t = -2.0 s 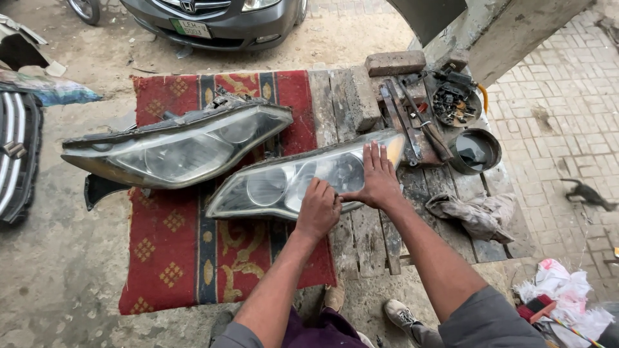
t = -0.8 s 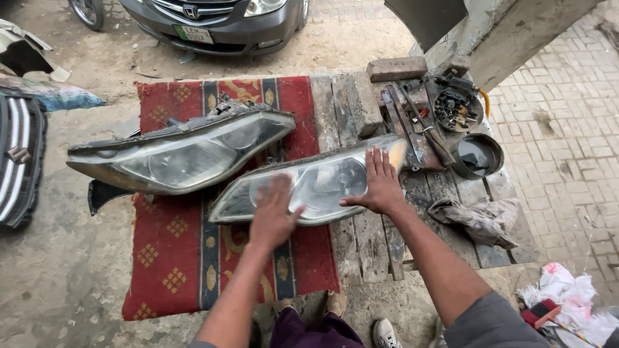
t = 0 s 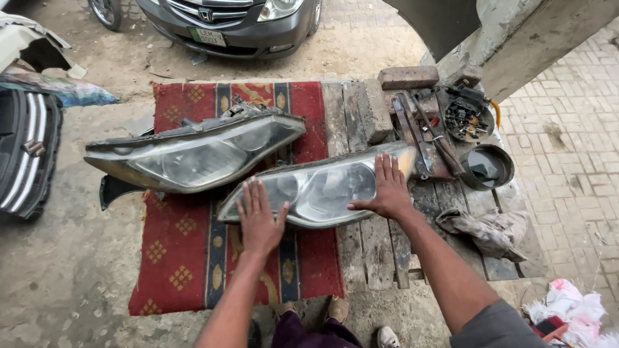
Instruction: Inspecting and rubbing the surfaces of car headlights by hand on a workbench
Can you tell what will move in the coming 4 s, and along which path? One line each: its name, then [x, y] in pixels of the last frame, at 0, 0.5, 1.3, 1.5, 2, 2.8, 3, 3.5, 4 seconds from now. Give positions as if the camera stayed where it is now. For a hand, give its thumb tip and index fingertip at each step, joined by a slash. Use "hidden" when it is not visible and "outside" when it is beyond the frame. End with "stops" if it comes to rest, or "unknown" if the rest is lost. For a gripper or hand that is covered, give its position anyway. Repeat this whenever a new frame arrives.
left hand: [289, 202]/[262, 179] [254, 205]/[228, 190] [239, 200]/[227, 192] [240, 199]/[228, 191] [278, 205]/[253, 175] [287, 205]/[269, 174] [304, 203]/[284, 175] [294, 219]/[276, 177] [297, 218]/[283, 175]

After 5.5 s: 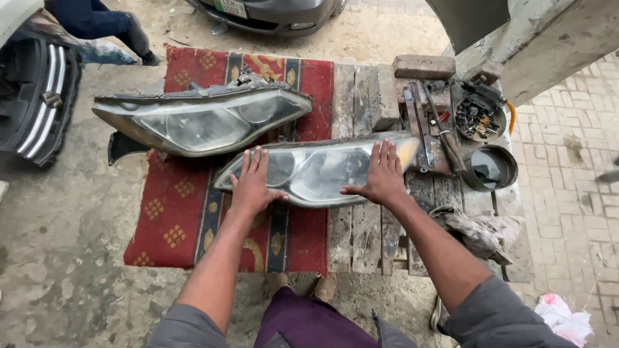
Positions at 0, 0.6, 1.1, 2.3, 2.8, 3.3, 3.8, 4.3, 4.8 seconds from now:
cloudy car headlight with amber corner: [317, 172] [317, 172] [316, 171] [315, 149] [317, 151] [319, 152] [315, 157] [313, 156] [312, 164]
left hand: [288, 195]/[266, 152] [326, 186]/[310, 157] [238, 170]/[220, 165] [202, 122]/[197, 128] [203, 122]/[191, 134] [195, 137]/[193, 136] [188, 142]/[184, 132] [183, 144]/[178, 133] [186, 148]/[181, 138]
right hand: [337, 192]/[376, 145] [337, 191]/[375, 143] [350, 170]/[375, 140] [425, 139]/[421, 155] [438, 148]/[426, 162] [440, 143]/[428, 154] [437, 151]/[427, 151] [434, 153]/[422, 154] [432, 155]/[421, 160]

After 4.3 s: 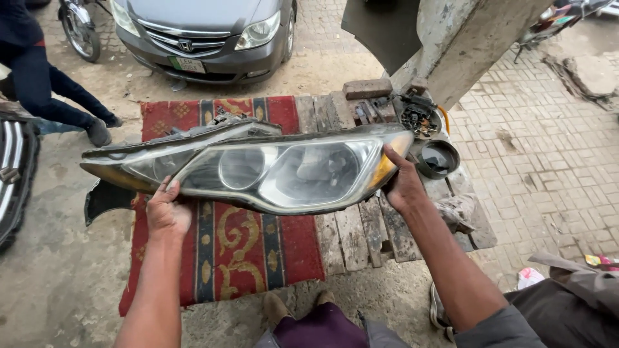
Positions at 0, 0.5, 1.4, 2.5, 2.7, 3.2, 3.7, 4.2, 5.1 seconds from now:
cloudy car headlight with amber corner: [292, 170] [293, 177] [297, 184] [307, 185] [307, 184] [302, 182] [304, 183] [304, 188] [303, 190]
left hand: [176, 180]/[169, 172] [179, 183]/[172, 176] [180, 190]/[180, 190] [184, 192]/[194, 197] [184, 190]/[194, 195] [179, 185]/[188, 187] [181, 186]/[186, 187] [190, 191]/[190, 196] [191, 194]/[184, 194]
right hand: [384, 144]/[378, 149] [383, 146]/[378, 155] [387, 152]/[384, 160] [398, 158]/[397, 154] [398, 157]/[396, 153] [394, 154]/[390, 152] [394, 152]/[387, 155] [391, 155]/[384, 163] [387, 157]/[380, 166]

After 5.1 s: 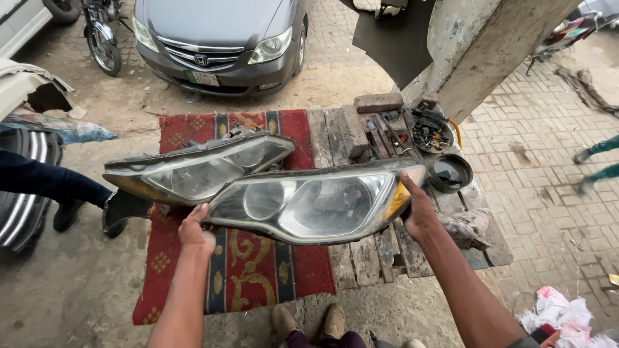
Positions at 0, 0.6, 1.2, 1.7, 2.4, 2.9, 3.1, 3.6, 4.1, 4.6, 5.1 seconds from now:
cloudy car headlight with amber corner: [315, 203] [315, 203] [313, 206] [303, 218] [302, 218] [301, 220] [303, 213] [300, 216] stops
left hand: [205, 205]/[198, 205] [203, 205]/[198, 206] [208, 206]/[206, 210] [215, 223]/[206, 229] [222, 225]/[208, 227] [221, 230]/[207, 231] [222, 228]/[212, 229] [148, 174]/[154, 198] [162, 169]/[141, 182] [133, 160]/[137, 186] [138, 160]/[149, 189]
right hand: [400, 171]/[393, 180] [399, 172]/[393, 181] [395, 178]/[392, 188] [370, 196]/[372, 205] [362, 207]/[375, 208] [361, 210]/[372, 215] [355, 204]/[366, 203] [359, 203]/[384, 200] stops

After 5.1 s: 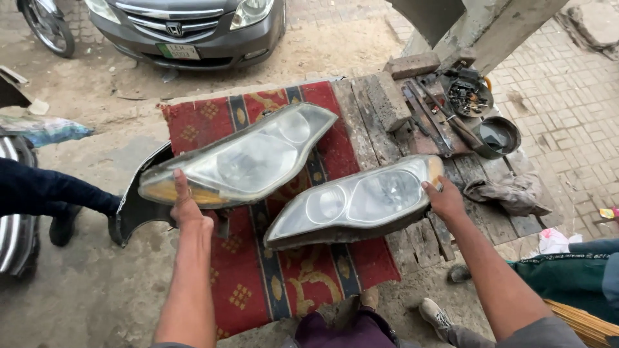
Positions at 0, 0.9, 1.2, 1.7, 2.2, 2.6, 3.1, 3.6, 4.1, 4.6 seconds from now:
cloudy car headlight with long amber strip: [242, 161] [290, 157] [294, 155] stops
left hand: [176, 167]/[185, 196] [248, 179]/[233, 202] [287, 195]/[251, 189] [340, 207]/[310, 190] [352, 215]/[317, 198] [352, 195]/[326, 178] [315, 182]/[282, 167] [363, 183]/[347, 168] [317, 199]/[287, 182] [340, 216]/[318, 199]
right hand: [425, 180]/[441, 177] [424, 182]/[439, 177] [420, 182]/[428, 172] [415, 193]/[417, 170] [416, 195]/[417, 171] [416, 192]/[417, 172] stops

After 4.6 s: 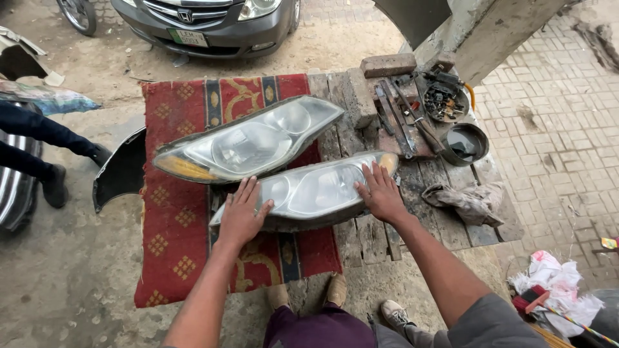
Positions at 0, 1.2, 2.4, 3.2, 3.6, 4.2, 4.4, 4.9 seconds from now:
left hand: [272, 202]/[259, 185] [262, 208]/[250, 193] [256, 175]/[235, 152] [222, 155]/[193, 142] [286, 167]/[273, 146] [268, 166]/[243, 142] [259, 168]/[244, 141] [264, 176]/[250, 152]
right hand: [355, 184]/[363, 166] [322, 222]/[328, 193] [331, 208]/[350, 179] [332, 199]/[352, 175] stops

